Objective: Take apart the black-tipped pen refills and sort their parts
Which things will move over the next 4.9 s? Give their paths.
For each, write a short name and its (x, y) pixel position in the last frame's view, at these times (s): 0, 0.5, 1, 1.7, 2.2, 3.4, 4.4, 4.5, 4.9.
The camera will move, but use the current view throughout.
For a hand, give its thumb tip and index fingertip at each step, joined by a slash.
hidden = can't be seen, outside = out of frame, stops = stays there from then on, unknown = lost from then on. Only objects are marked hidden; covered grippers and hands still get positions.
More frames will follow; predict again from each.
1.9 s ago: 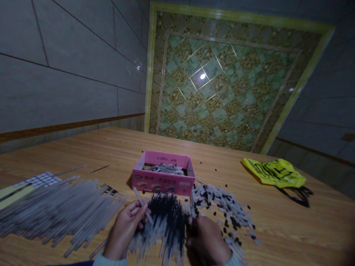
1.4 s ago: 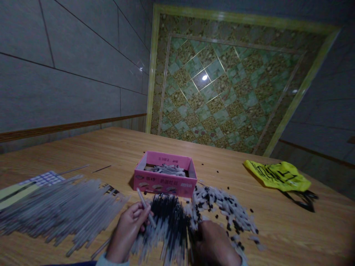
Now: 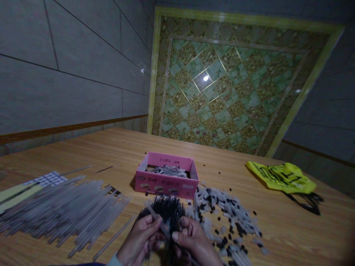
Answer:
translucent pen barrel: (158, 220) (146, 213) (147, 213) (151, 214) (156, 218) (149, 213) (154, 217) stops
left hand: (163, 218)/(163, 223) (146, 216)/(147, 209) (147, 217)/(148, 209) (154, 216)/(153, 213) (162, 215)/(159, 219) (154, 212)/(153, 213) (162, 214)/(155, 214) stops
right hand: (176, 235)/(180, 232) (203, 203)/(200, 205) (200, 231)/(196, 226) (181, 223)/(182, 220) (178, 228)/(175, 222) (163, 245)/(161, 242) (173, 229)/(173, 225) stops

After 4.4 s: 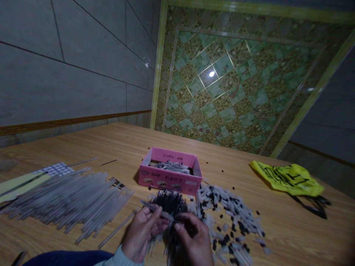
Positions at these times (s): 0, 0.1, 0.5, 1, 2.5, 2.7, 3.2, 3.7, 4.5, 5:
translucent pen barrel: (158, 211) (158, 211) (158, 211) (160, 214) (160, 214) (160, 215) (162, 213) (179, 216) (177, 220) (177, 220)
left hand: (166, 209)/(159, 208) (166, 208)/(159, 208) (166, 210)/(159, 210) (167, 212)/(161, 211) (166, 212)/(161, 212) (166, 211)/(162, 211) (164, 209)/(168, 208) unknown
right hand: (176, 224)/(176, 220) (177, 224)/(177, 220) (178, 225)/(178, 222) (182, 217)/(179, 237) (176, 223)/(178, 234) (181, 217)/(179, 237) (198, 211)/(192, 201) (198, 206)/(198, 204) (190, 213)/(188, 216) (190, 211)/(191, 222)

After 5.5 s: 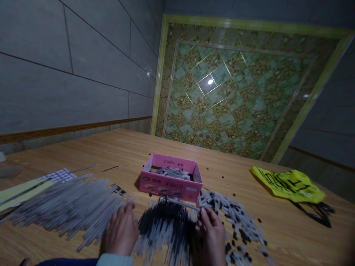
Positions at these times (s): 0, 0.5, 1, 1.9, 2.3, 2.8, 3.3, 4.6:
translucent pen barrel: (184, 205) (178, 174) hidden hidden hidden hidden hidden hidden
translucent pen barrel: (126, 227) (131, 221) (145, 214) (151, 215) (154, 217) (161, 220) (139, 208) (154, 218)
black pen refill: hidden hidden hidden (189, 228) (188, 232) (181, 233) hidden hidden
left hand: (133, 218)/(135, 208) (120, 226)/(129, 223) (148, 205)/(148, 206) (151, 213)/(151, 209) (153, 216)/(155, 212) (161, 220)/(161, 217) (138, 210)/(142, 200) (152, 217)/(155, 215)
right hand: (203, 209)/(201, 208) (193, 173)/(193, 171) unknown

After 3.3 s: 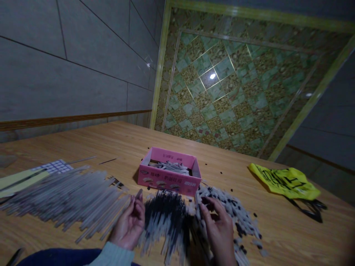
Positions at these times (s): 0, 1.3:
translucent pen barrel: (136, 201) (153, 212)
left hand: (135, 203)/(140, 193) (150, 209)/(153, 208)
right hand: (202, 206)/(201, 201) (197, 221)/(193, 222)

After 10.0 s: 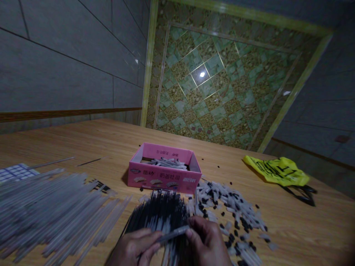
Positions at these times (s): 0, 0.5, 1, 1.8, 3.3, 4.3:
translucent pen barrel: (171, 235) (171, 238) (183, 187) hidden hidden hidden
translucent pen barrel: hidden hidden hidden (126, 196) (146, 211) (147, 211)
right hand: (185, 228)/(186, 233) (185, 229)/(189, 238) (203, 192)/(203, 190) (198, 194)/(197, 195) (193, 188)/(191, 187) (200, 221)/(195, 223)

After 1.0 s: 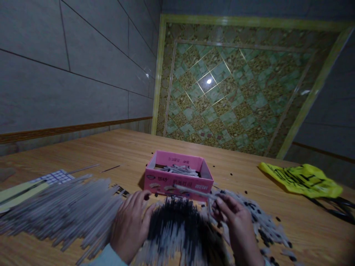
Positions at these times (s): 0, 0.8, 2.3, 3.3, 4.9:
translucent pen barrel: hidden (144, 199) (162, 214) (164, 214) (159, 219)
left hand: (151, 205)/(152, 197) (139, 207)/(141, 208) (164, 226)/(165, 214) (167, 228)/(168, 219) (163, 218)/(161, 216)
right hand: (215, 198)/(215, 197) (210, 201)/(209, 202) (205, 195)/(203, 194) (214, 229)/(209, 230) unknown

